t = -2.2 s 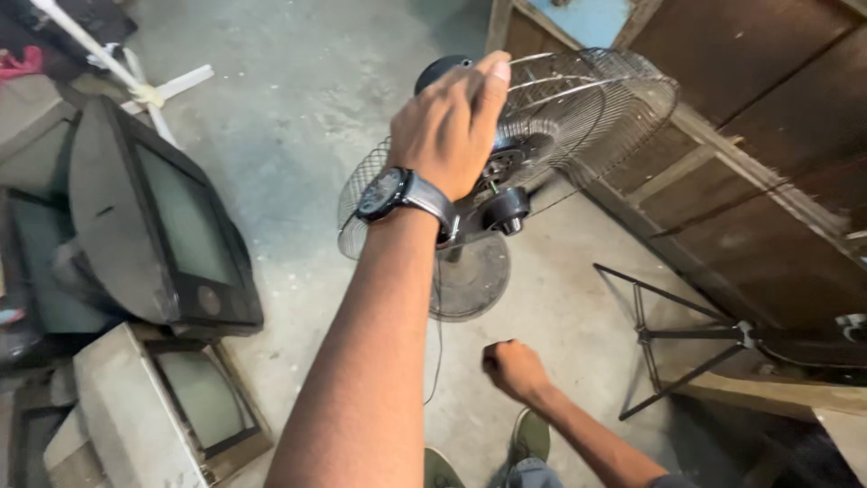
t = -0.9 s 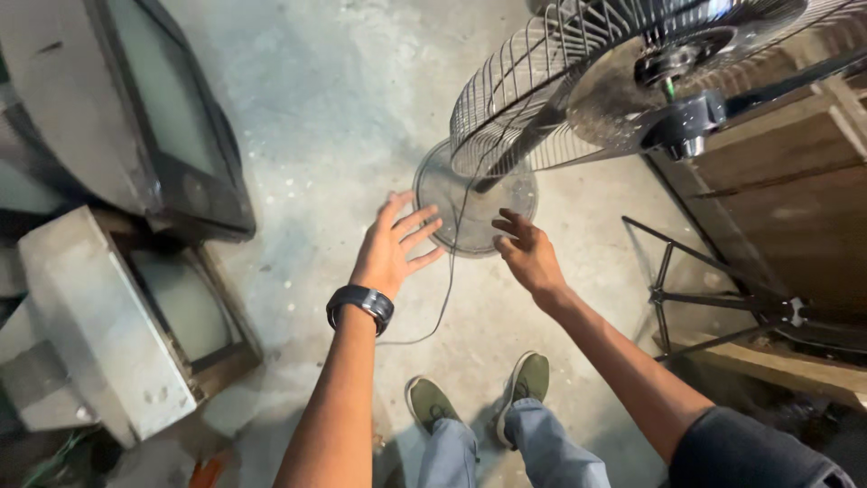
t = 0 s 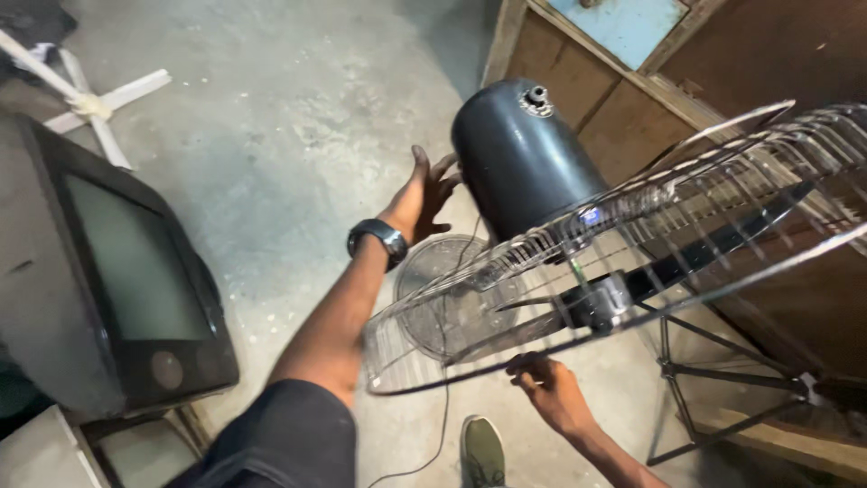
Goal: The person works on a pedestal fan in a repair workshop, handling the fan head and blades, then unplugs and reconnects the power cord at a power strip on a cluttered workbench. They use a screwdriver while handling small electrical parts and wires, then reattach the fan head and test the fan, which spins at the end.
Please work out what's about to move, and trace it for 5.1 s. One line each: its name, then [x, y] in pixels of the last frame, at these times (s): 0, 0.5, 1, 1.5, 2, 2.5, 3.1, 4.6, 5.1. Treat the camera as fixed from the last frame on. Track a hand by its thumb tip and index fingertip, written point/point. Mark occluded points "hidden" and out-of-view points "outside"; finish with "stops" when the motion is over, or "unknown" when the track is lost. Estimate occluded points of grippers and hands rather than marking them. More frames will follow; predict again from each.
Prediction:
grey power cord with plug: [444, 420] [444, 367] [396, 180] [278, 249] [229, 185] outside hidden outside outside
left hand: [426, 149]/[463, 161] [444, 157]/[464, 171] [403, 191]/[380, 193] [268, 251]/[258, 275] [156, 268]/[158, 296] outside outside outside outside
right hand: [524, 375]/[515, 367] [501, 394]/[496, 391] [453, 420]/[446, 409] [299, 323]/[287, 251] [320, 131]/[321, 140] outside outside outside outside

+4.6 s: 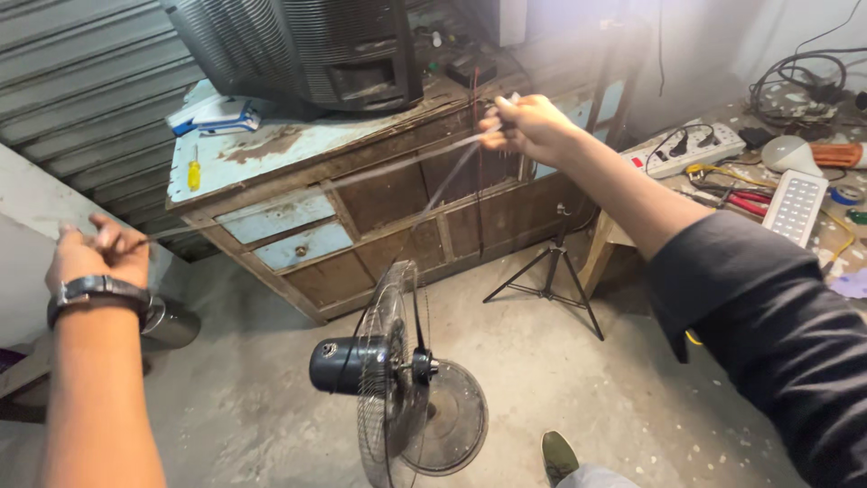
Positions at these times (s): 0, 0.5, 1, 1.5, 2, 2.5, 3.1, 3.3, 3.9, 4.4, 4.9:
grey power cord with plug: [406, 163] [386, 217] [264, 363] [221, 305] [419, 189] [467, 295] [236, 227] [240, 279] [459, 279] [520, 279] [477, 190]
left hand: [75, 221]/[92, 215] [131, 189]/[142, 191] [64, 246]/[50, 226] outside [189, 174]/[210, 173] [364, 224]/[373, 207] [190, 351]/[192, 331] [130, 367]/[134, 360] [320, 171]/[338, 176] [393, 176]/[400, 163] [506, 200]/[517, 195]
right hand: [493, 98]/[484, 115] [473, 129]/[469, 136] [276, 274]/[250, 274] [296, 101]/[298, 88] [553, 112]/[554, 101] [524, 145]/[515, 156] [311, 175]/[307, 189] [317, 206]/[309, 218] [521, 90]/[511, 88] [615, 162]/[608, 163] [533, 149]/[519, 148]

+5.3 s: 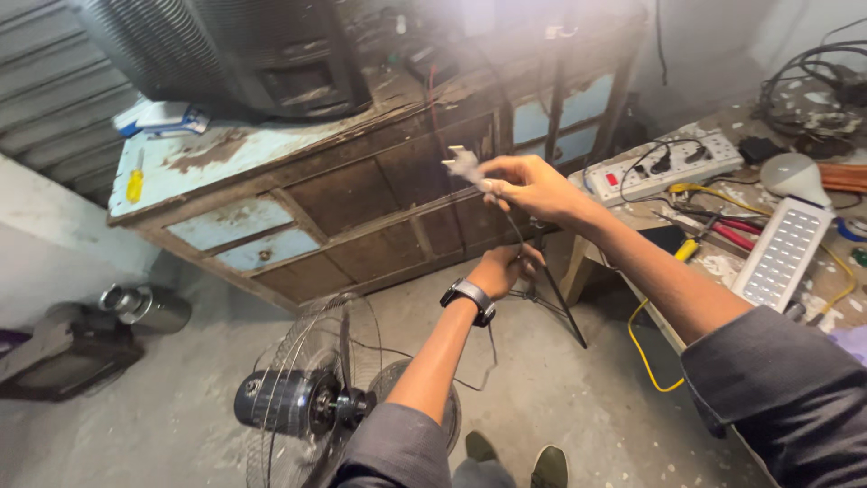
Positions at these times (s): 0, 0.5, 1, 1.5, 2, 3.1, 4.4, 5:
grey power cord with plug: [509, 220] [555, 200] [598, 216] [611, 219] [607, 237] [640, 296] [628, 293] [627, 294]
left hand: [519, 257]/[539, 260] [555, 235]/[567, 239] [606, 204]/[610, 206] [619, 218]/[620, 226] [562, 234]/[568, 237] [584, 267]/[584, 271] [542, 277]/[549, 280] [551, 269]/[558, 273]
right hand: [483, 187]/[474, 176] [582, 162]/[564, 158] [630, 176]/[625, 190] [640, 217]/[636, 199] [667, 181]/[661, 179] [656, 197]/[627, 195] [628, 200]/[614, 200] [634, 203]/[620, 202]

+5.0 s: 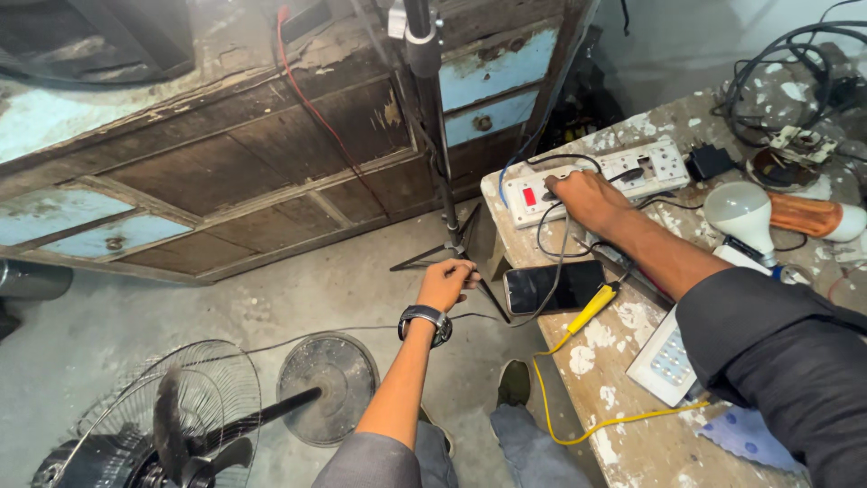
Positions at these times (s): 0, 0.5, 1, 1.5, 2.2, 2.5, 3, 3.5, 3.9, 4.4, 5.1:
black pedestal fan: [169, 441] [169, 441] [169, 441] [169, 441] [153, 462] [205, 423] [235, 421] [232, 429] [244, 420] [272, 435] [277, 453]
grey power cord with plug: [545, 301] [527, 319] [289, 371] stops
left hand: [469, 262]/[477, 266] [473, 250]/[484, 250] [366, 251]/[380, 248] [28, 373]/[72, 352] [176, 410]/[159, 388] [171, 390]/[161, 364] [237, 400]/[248, 391] [210, 397]/[197, 354] [224, 389]/[219, 340] [244, 424]/[246, 384] [250, 386]/[262, 375]
right hand: [567, 192]/[553, 186] [565, 186]/[552, 178] [549, 166]/[545, 158] [113, 429]/[100, 411] [166, 380]/[171, 360] [206, 364]/[193, 321] [255, 361]/[243, 313] [242, 369]/[232, 316] [240, 356]/[237, 308] [283, 374]/[297, 332] [230, 426]/[237, 411]

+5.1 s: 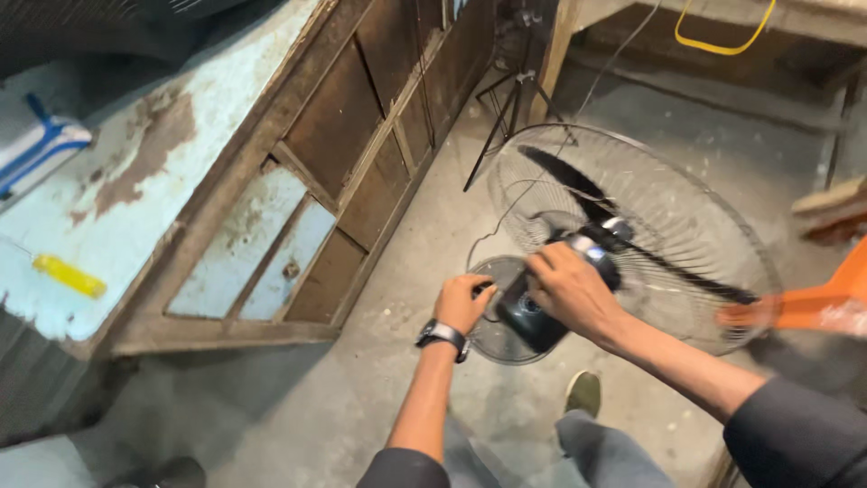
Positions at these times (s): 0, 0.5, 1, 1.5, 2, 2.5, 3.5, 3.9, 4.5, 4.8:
black pedestal fan: [589, 258] [621, 286] [617, 286] [602, 284] [595, 278] [592, 280] [591, 278] [588, 277] stops
left hand: [494, 288]/[489, 280] [515, 313]/[517, 305] [526, 321]/[530, 311] [501, 305]/[516, 308] [498, 306]/[510, 304] [503, 307]/[507, 302] [501, 303]/[506, 306] [499, 301]/[506, 305] [501, 299]/[492, 308] [501, 306]/[501, 301]
right hand: [534, 282]/[531, 262] [582, 285]/[590, 282] [556, 288]/[565, 285] [540, 284]/[548, 281] [533, 282]/[541, 279] [532, 283]/[540, 279] [558, 281]/[552, 279] [550, 291]/[543, 293] [540, 289]/[537, 287] [539, 289]/[540, 284]

